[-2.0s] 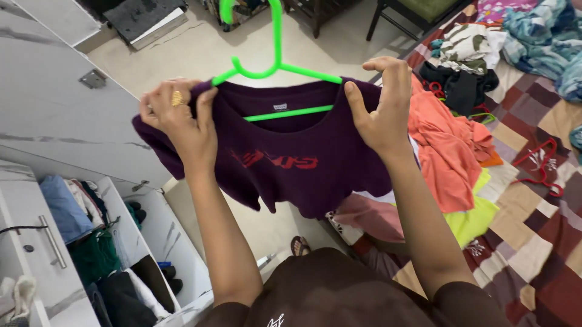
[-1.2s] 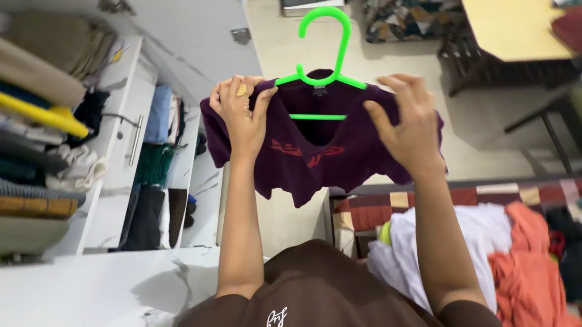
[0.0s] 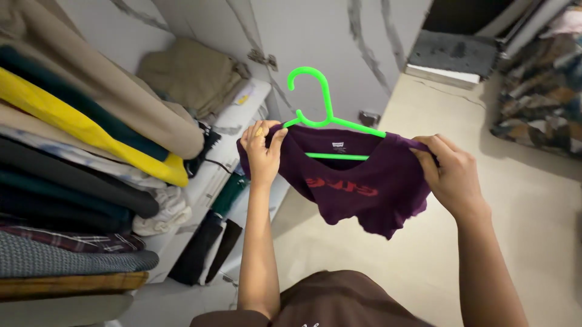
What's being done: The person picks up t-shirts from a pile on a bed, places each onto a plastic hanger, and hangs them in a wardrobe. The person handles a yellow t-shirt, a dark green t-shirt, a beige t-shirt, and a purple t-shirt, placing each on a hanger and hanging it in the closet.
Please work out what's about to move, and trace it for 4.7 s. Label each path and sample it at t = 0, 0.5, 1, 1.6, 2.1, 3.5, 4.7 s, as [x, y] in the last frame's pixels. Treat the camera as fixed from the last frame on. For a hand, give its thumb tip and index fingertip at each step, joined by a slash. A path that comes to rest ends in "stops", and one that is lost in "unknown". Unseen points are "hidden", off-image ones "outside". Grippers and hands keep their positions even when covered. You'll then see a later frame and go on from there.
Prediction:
purple Levi's t-shirt: [341, 186] [341, 131] [314, 90] [320, 25] outside outside outside
bright green plastic hanger: [327, 123] [304, 59] outside outside outside outside hidden
beige t-shirt with striped sleeves: [109, 86] [109, 86] [109, 86] [102, 30] [109, 27] outside [96, 44]
left hand: [288, 129]/[281, 128] [274, 73]/[266, 71] outside outside outside outside [113, 1]/outside
right hand: [414, 151]/[415, 143] [387, 75]/[389, 67] outside outside outside outside outside

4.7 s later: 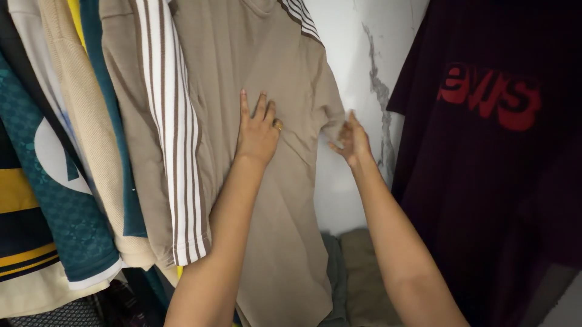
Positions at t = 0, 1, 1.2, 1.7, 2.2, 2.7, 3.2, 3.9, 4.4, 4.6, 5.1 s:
beige t-shirt with striped sleeves: [255, 145] [260, 147] [260, 138] [264, 130] [320, 129] [320, 129] hidden hidden hidden hidden hidden
left hand: [275, 130]/[273, 120] [299, 140]/[293, 128] [291, 145]/[291, 130] [296, 132]/[297, 99] [343, 171]/[341, 143] [208, 233]/[179, 192] unknown
right hand: [351, 112]/[345, 125] [362, 113]/[361, 114] [383, 130]/[395, 126] [345, 120]/[356, 101] [359, 146]/[357, 143] [179, 203]/[189, 214] unknown

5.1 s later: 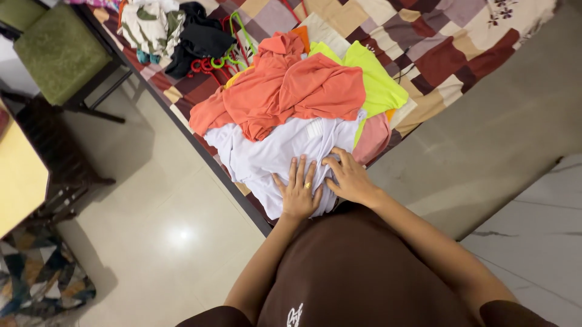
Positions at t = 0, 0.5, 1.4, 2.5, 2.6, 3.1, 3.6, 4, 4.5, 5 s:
coral long-sleeved t-shirt: [282, 91] [282, 91] [298, 122] [296, 262] [308, 302] [333, 278] [352, 223] [363, 206] [354, 203] [337, 164]
left hand: [320, 187]/[313, 162] [299, 115]/[286, 108] [407, 172]/[397, 172] outside outside outside [346, 317]/[334, 324] [307, 299]/[301, 283] [276, 302]/[285, 316] [202, 228]/[196, 242]
right hand: [327, 180]/[324, 163] [363, 150]/[353, 130] [344, 100]/[333, 92] [342, 235]/[321, 237] [339, 262]/[324, 267] [337, 237]/[342, 239] [409, 134]/[401, 139] [471, 163]/[447, 149] [488, 107]/[471, 113] [484, 10]/outside

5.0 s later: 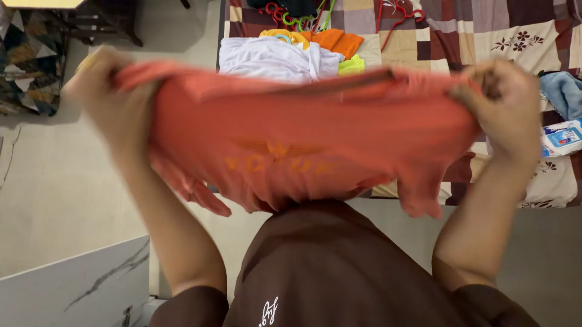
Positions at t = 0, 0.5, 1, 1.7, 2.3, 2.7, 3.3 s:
coral long-sleeved t-shirt: [291, 141] [297, 129] [312, 135] [334, 163] stops
lime green plastic hanger: [314, 18] [314, 18] [314, 18] [314, 18] [326, 30] [324, 37] [324, 36]
left hand: [150, 79]/[137, 82] [281, 81]/[262, 62] [297, 57]/[278, 43] [305, 42]/[295, 46] [301, 51]/[297, 41] [301, 47]/[296, 37] [301, 45]/[296, 36]
right hand: [452, 90]/[462, 88] [314, 100]/[328, 76] [318, 71]/[333, 53] [328, 52]/[333, 54] [323, 55]/[324, 55] [319, 73]/[321, 72] [306, 74]/[314, 75]

